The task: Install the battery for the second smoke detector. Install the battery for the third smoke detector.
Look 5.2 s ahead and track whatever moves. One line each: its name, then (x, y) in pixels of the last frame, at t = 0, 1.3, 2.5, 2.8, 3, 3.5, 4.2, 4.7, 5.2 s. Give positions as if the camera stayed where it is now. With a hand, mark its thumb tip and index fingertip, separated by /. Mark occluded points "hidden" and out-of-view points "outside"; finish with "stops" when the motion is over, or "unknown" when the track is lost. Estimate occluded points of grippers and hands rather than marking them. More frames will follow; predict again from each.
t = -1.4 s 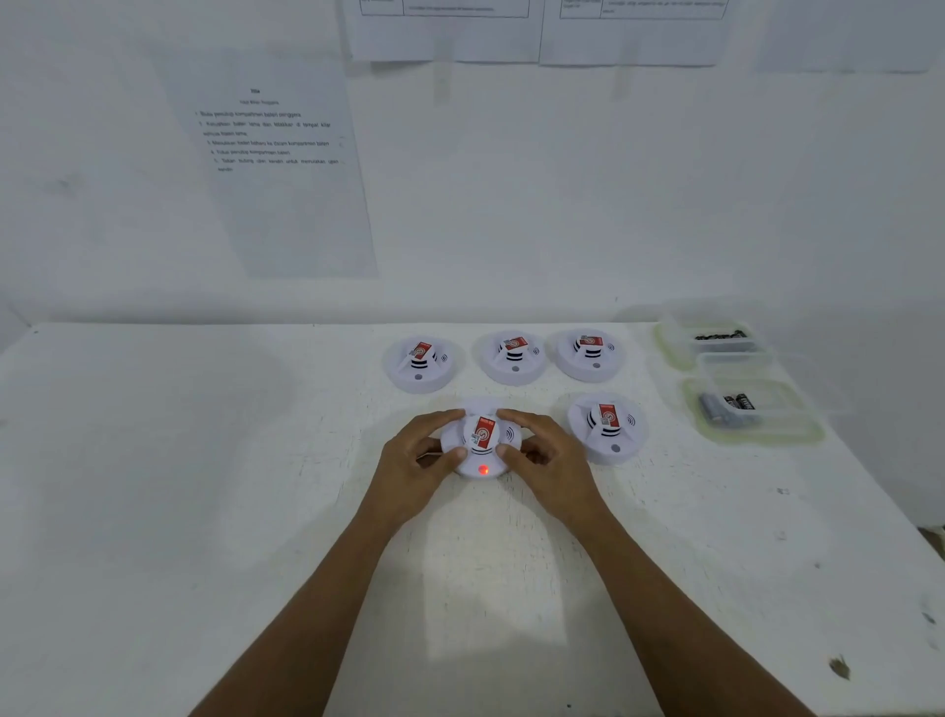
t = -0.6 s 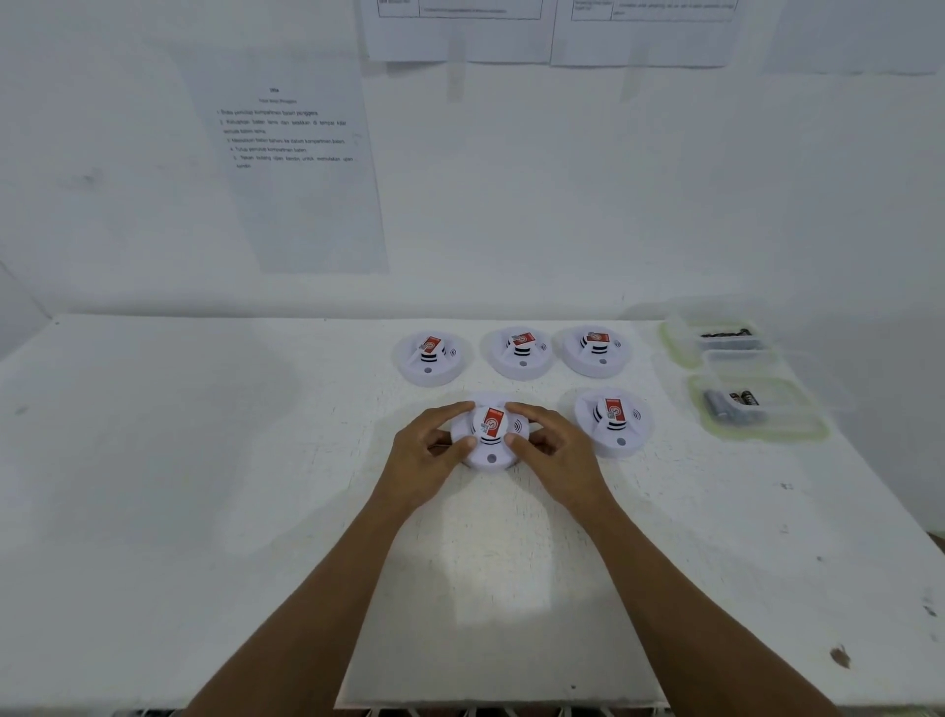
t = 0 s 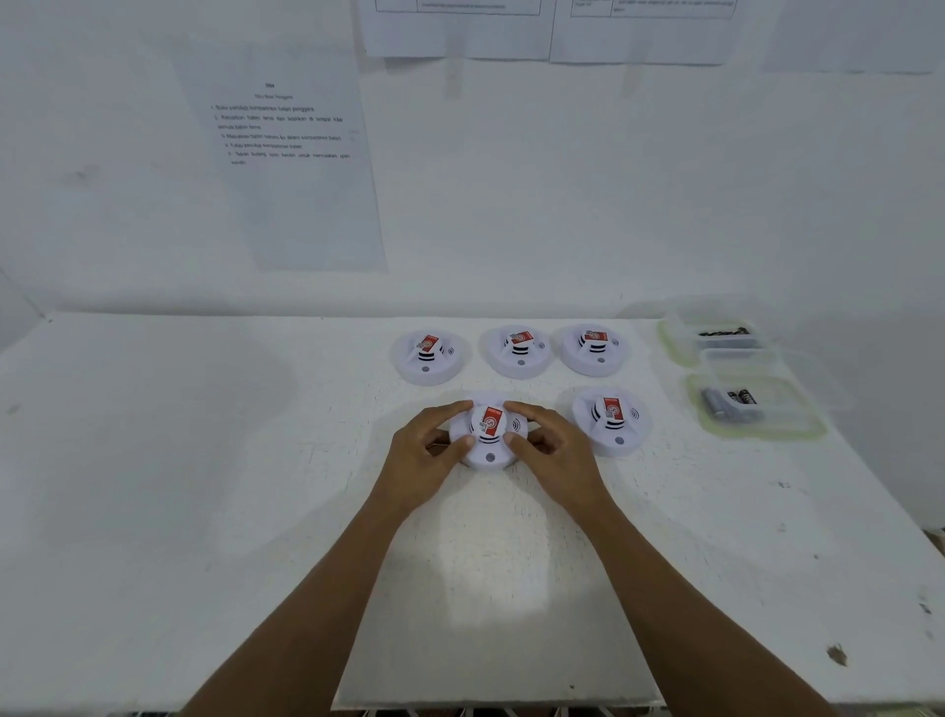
round white smoke detector: (428, 355) (428, 355) (438, 347) (479, 349) (501, 346) (515, 361) (431, 352) (358, 356) (396, 348)
white plastic mounting plate: hidden hidden hidden hidden (498, 351) (518, 357) (435, 351) (442, 345) (449, 358)
blue and yellow battery: hidden hidden hidden hidden hidden hidden hidden (350, 338) (388, 328)
blue and yellow battery: hidden hidden hidden hidden hidden hidden hidden (356, 348) (394, 339)
left hand: (470, 437)/(464, 403) (476, 443)/(467, 406) (455, 374)/(434, 329) (495, 365)/(473, 321) (502, 367)/(472, 312) (532, 417)/(509, 320) (447, 397)/(427, 323) (379, 400)/(357, 329) (410, 393)/(393, 322)
right hand: (509, 434)/(509, 403) (500, 446)/(507, 406) (516, 409)/(521, 373) (505, 372)/(506, 335) (529, 351)/(545, 311) (550, 370)/(553, 334) (427, 376)/(437, 317) (455, 333)/(437, 311) (443, 320)/(439, 294)

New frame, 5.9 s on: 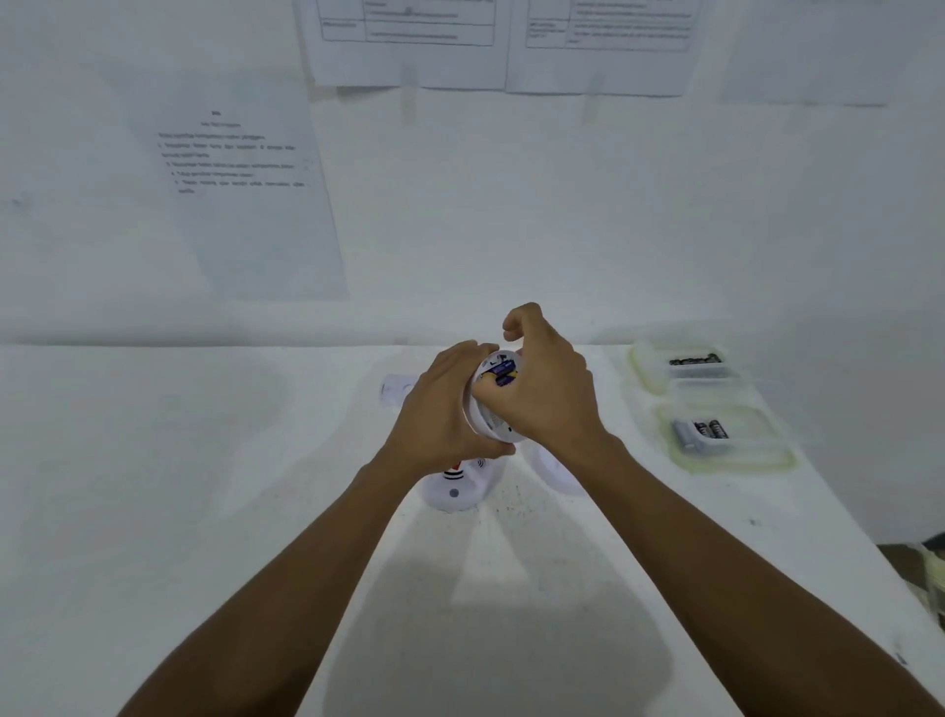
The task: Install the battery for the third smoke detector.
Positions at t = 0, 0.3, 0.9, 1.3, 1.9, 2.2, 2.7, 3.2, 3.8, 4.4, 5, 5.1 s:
round white smoke detector: (493, 396) (523, 399) (635, 406) (686, 416) (700, 414) (703, 416) (701, 415) (686, 413) (676, 378) (652, 365) (667, 360) (667, 359)
blue and yellow battery: (501, 368) (532, 377) (734, 398) (739, 431) hidden hidden hidden hidden (731, 427) stops
blue and yellow battery: (505, 380) (539, 386) (633, 394) (686, 405) (705, 403) (700, 403) (744, 384) (743, 406) (742, 426) stops
left hand: (517, 442)/(492, 346) (549, 451)/(521, 354) (651, 461)/(622, 367) (713, 471)/(672, 378) (733, 470)/(693, 376) (734, 465)/(700, 376) (729, 466)/(690, 375) (709, 464)/(680, 375) (694, 424)/(669, 341) (669, 408)/(640, 332) (692, 406)/(671, 327) (697, 400)/(661, 325)
right hand: (486, 374)/(506, 331) (526, 387)/(538, 342) (727, 378)/(732, 364) (742, 415)/(738, 413) (731, 393)/(723, 395) (720, 394)/(712, 396) (750, 370)/(762, 365) (728, 422)/(731, 420) (716, 342)/(711, 339) (674, 354)/(670, 338) (681, 336)/(682, 337) (679, 342)/(673, 335)

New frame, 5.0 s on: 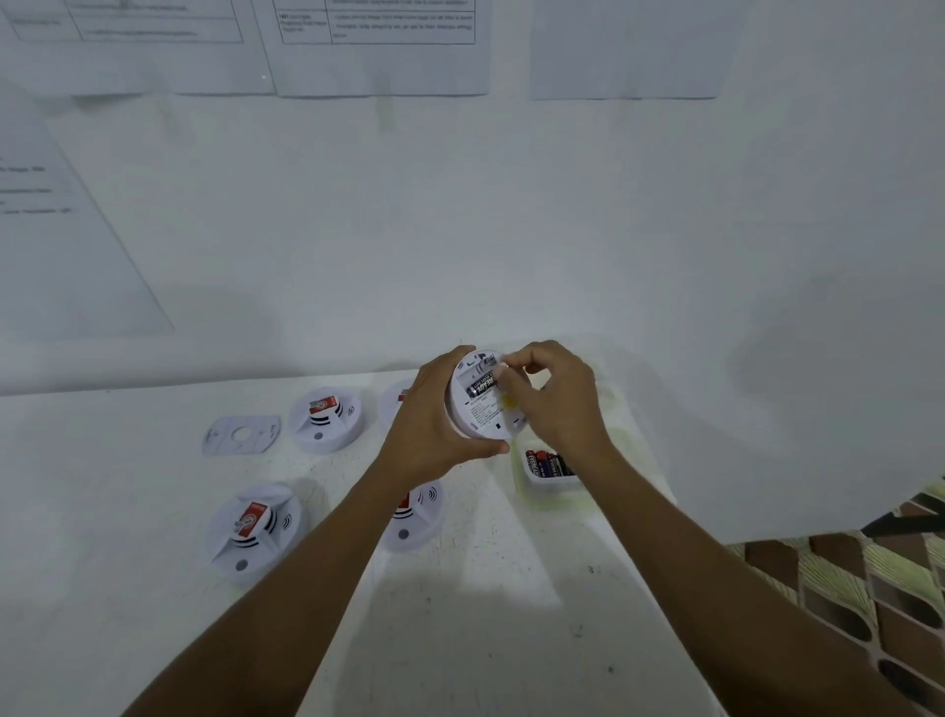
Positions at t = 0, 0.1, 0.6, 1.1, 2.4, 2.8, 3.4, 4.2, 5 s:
round white smoke detector: (484, 395) (483, 394) (473, 386) (469, 385) (388, 458) (209, 489) (48, 509) (98, 472) (165, 459)
white plastic mounting plate: (242, 435) (242, 435) (242, 435) (242, 435) (242, 435) (240, 434) (237, 434) (209, 404) (193, 447)
black battery: (483, 383) (479, 382) (468, 375) (464, 374) (385, 437) (205, 475) (42, 494) (93, 457) hidden
black battery: hidden hidden hidden hidden (384, 422) (198, 461) (34, 482) (84, 446) hidden
left hand: (513, 446)/(488, 357) (513, 440)/(480, 354) (492, 439)/(462, 343) (486, 433)/(457, 345) (415, 506)/(388, 413) (227, 552)/(208, 443) (67, 580)/(45, 461) (116, 530)/(93, 430) (200, 504)/(188, 418)
right hand: (502, 366)/(506, 366) (498, 373)/(498, 364) (546, 345)/(541, 345) (538, 385)/(543, 371) (355, 439)/(390, 379) (247, 457)/(265, 417) (225, 459)/(220, 423) (188, 393)/(196, 372) (129, 469)/(171, 428)

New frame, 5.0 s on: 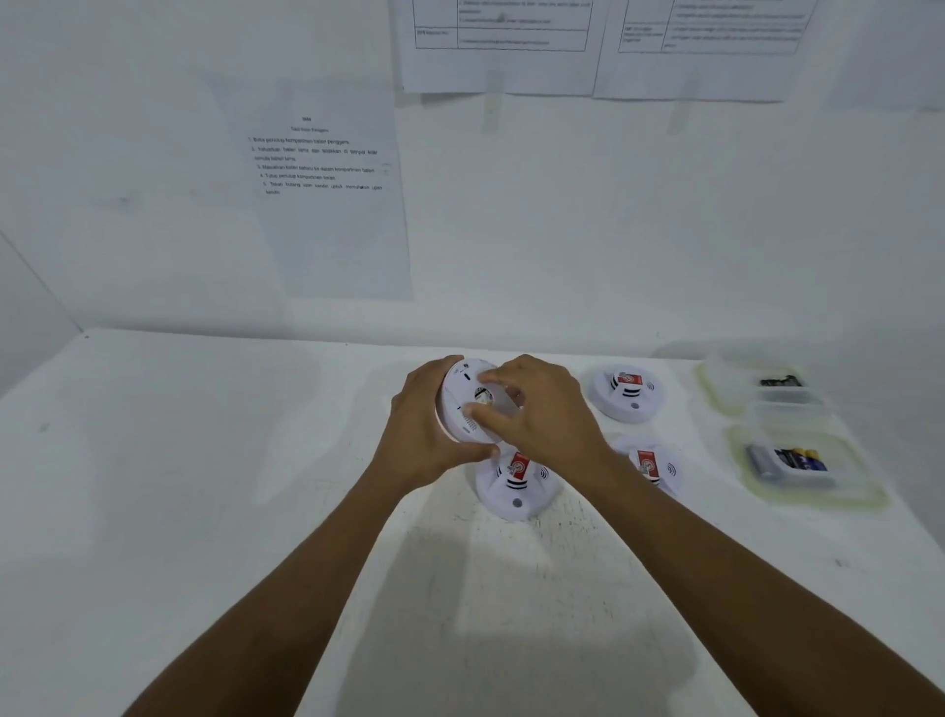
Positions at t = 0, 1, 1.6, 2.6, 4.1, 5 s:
round white smoke detector: (472, 402) (508, 397) (503, 392) (523, 389) (525, 423) (507, 419)
left hand: (503, 443)/(469, 371) (486, 399)/(480, 356) (486, 403)/(476, 360) (499, 399)/(494, 359) (499, 423)/(496, 383) (486, 420)/(484, 382)
right hand: (466, 405)/(479, 377) (518, 357)/(524, 348) (499, 418)/(521, 371) (514, 411)/(538, 366) (535, 422)/(534, 387) (524, 423)/(524, 389)

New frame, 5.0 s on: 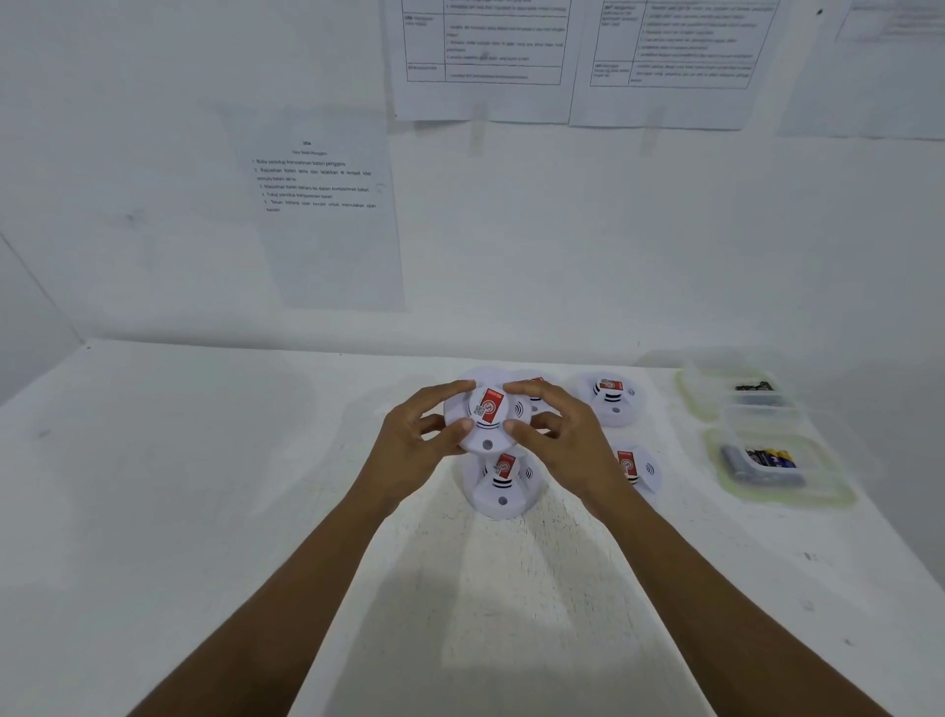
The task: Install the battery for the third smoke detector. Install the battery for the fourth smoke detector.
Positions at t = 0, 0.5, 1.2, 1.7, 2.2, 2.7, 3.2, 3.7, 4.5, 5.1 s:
round white smoke detector: (487, 411) (477, 400) (472, 386) (445, 404) (441, 395) stops
round white smoke detector: (537, 390) (537, 390) (537, 390) (537, 390) (537, 390) (534, 394) (562, 367) (574, 390) (557, 401) (531, 383)
white plastic mounting plate: hidden hidden hidden hidden hidden hidden (561, 374) (577, 388) (561, 399) (534, 372)
left hand: (471, 419)/(469, 384) (462, 405)/(461, 373) (463, 401)/(456, 362) (442, 401)/(432, 386) (485, 388)/(476, 351) (534, 419)/(524, 374) (547, 378)/(538, 346) (573, 443)/(549, 355) (569, 450)/(555, 365) (539, 429)/(523, 349)
right hand: (507, 421)/(507, 390) (493, 410)/(497, 377) (483, 401)/(487, 365) (451, 406)/(454, 383) (532, 363)/(529, 347) (554, 403)/(550, 370) (588, 371)/(591, 337) (609, 391)/(601, 381) (550, 429)/(554, 365) (531, 401)/(532, 348)

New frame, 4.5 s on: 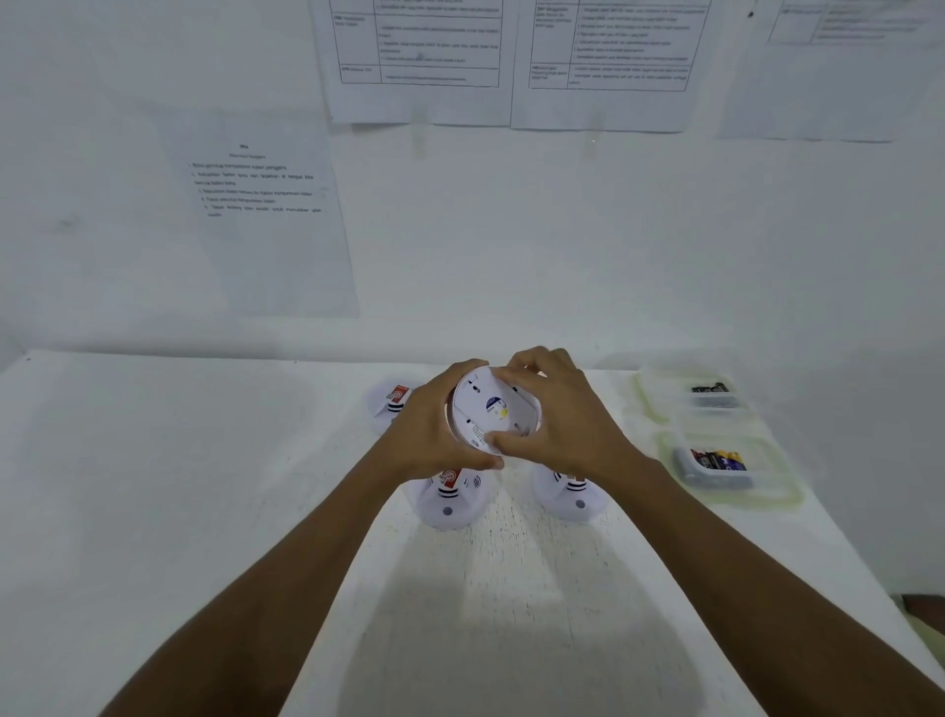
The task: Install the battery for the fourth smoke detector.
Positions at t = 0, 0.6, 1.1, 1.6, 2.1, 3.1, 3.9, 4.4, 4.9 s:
round white smoke detector: (492, 409) (470, 390) (429, 391) (459, 395) (493, 404) (492, 416) (670, 430) (709, 444) (719, 443)
white plastic mounting plate: (495, 408) (470, 381) (499, 399) hidden hidden hidden (520, 417) stops
blue and yellow battery: hidden hidden (418, 378) (450, 379) (493, 382) (495, 395) (752, 445) (755, 461) hidden
blue and yellow battery: hidden hidden (425, 388) (456, 390) (501, 392) (504, 405) (651, 419) (685, 430) (698, 432)
left hand: (506, 460)/(495, 372) (483, 437)/(469, 356) (443, 438)/(426, 365) (475, 441)/(459, 365) (512, 448)/(488, 360) (516, 460)/(495, 377) (670, 486)/(651, 391) (702, 497)/(683, 403) (720, 497)/(710, 407)
right hand: (488, 438)/(495, 371) (472, 409)/(473, 355) (514, 387)/(501, 385) (475, 380)/(471, 352) (475, 393)/(494, 332) (483, 403)/(505, 359) (743, 427)/(743, 425) (760, 452)/(751, 441) (715, 425)/(714, 424)

